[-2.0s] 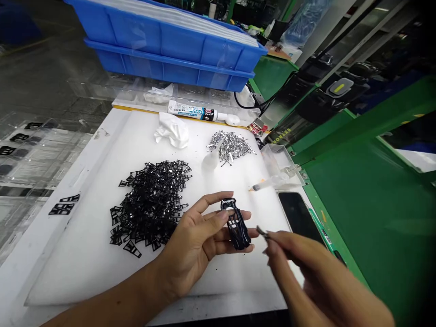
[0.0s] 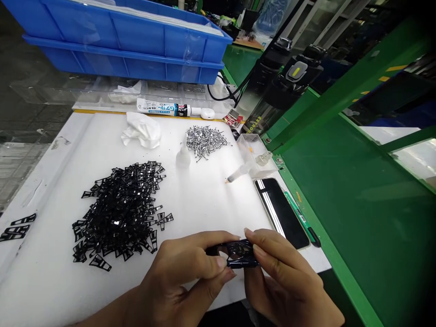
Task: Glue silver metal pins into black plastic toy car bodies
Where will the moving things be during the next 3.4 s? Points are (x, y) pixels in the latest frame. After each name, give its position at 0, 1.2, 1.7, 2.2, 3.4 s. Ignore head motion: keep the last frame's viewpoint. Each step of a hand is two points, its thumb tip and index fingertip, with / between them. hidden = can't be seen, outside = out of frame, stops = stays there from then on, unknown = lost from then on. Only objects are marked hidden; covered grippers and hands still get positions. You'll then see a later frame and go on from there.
left hand: (223, 275)/(242, 286) outside unknown

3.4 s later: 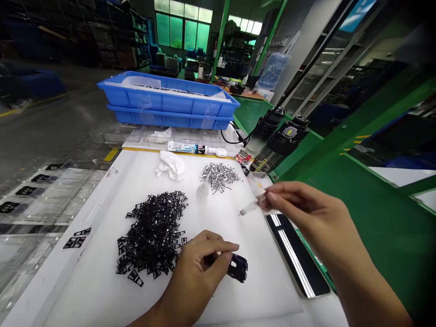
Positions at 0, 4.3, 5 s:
black toy car body: (230, 265) (208, 245) (210, 247)
small translucent glue bottle: (203, 190) (260, 224) (201, 192)
left hand: (234, 251)/(237, 243) (215, 235)/(216, 240) (221, 239)/(221, 246)
right hand: (268, 195)/(264, 190) (266, 200)/(270, 225) (307, 185)/(310, 175)

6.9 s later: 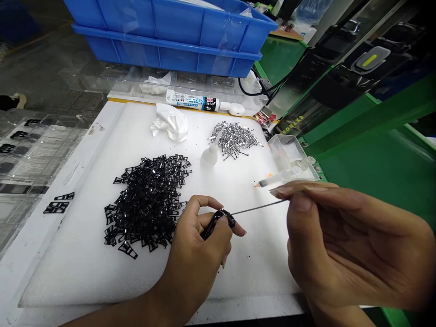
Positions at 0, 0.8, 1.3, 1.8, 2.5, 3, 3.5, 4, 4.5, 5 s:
black toy car body: (218, 223) (216, 220) (216, 220) (217, 220) (234, 229) (236, 227) (241, 228) stops
clear syringe with orange tip: (274, 179) (274, 179) (274, 179) (274, 179) (278, 179) (316, 177) (294, 194) (295, 196) (302, 198) (306, 200)
thin metal rod: (264, 205) (266, 212) (267, 216) (392, 144) hidden hidden hidden hidden hidden hidden
left hand: (233, 212)/(219, 209) (230, 209)/(220, 209) (230, 209)/(218, 208) (233, 214)/(222, 210) (226, 206)/(228, 193) (227, 206)/(231, 195) (230, 210)/(234, 197) stops

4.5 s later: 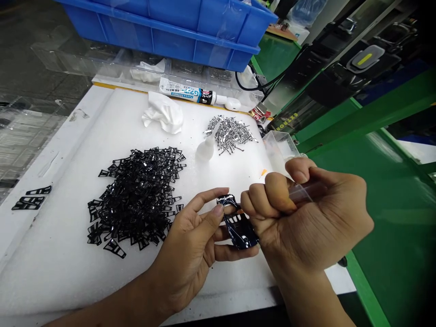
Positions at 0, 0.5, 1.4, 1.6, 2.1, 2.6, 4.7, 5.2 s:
black toy car body: (238, 223) (237, 221) (233, 214) (228, 212) (230, 211) (229, 212) (244, 229) (245, 228)
clear syringe with orange tip: (298, 193) (302, 195) (351, 184) (313, 167) (308, 199) (301, 202) (267, 176) (267, 176)
left hand: (226, 204)/(228, 191) (227, 205)/(228, 190) (224, 197)/(221, 177) (219, 196)/(220, 175) (224, 199)/(222, 178) (222, 200)/(222, 178) (232, 208)/(235, 190) (236, 212)/(235, 191)
right hand: (313, 161)/(304, 184) (320, 167)/(309, 186) (387, 153)/(340, 165) (370, 122)/(303, 162) (335, 166)/(312, 184) (327, 166)/(305, 191) unknown

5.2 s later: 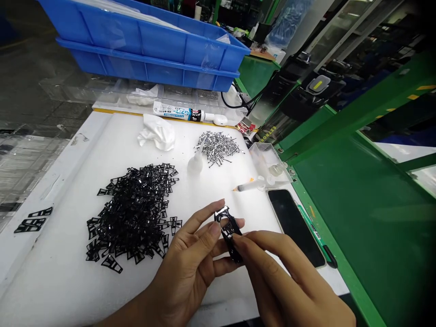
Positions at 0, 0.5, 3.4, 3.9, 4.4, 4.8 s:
black toy car body: hidden hidden hidden hidden (66, 267) (226, 237)
silver metal pin: hidden hidden hidden hidden (301, 191) (235, 223)

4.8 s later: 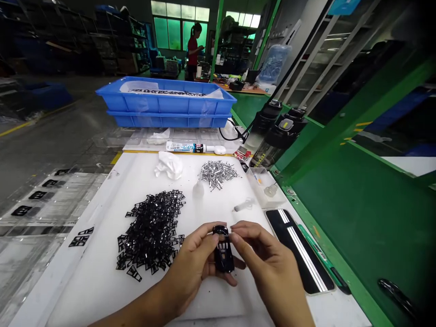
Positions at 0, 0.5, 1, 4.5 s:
black toy car body: (223, 249) (213, 263) (207, 252) (200, 240)
small translucent glue bottle: (198, 190) (198, 190) (201, 188) (254, 235)
silver metal pin: (228, 235) (213, 236) hidden hidden
left hand: (221, 232)/(231, 229) (213, 236)/(225, 241) (211, 228)/(219, 228) (205, 228)/(209, 236)
right hand: (236, 234)/(235, 234) (217, 241)/(222, 238) (196, 186)/(196, 179) (232, 239)/(252, 230)

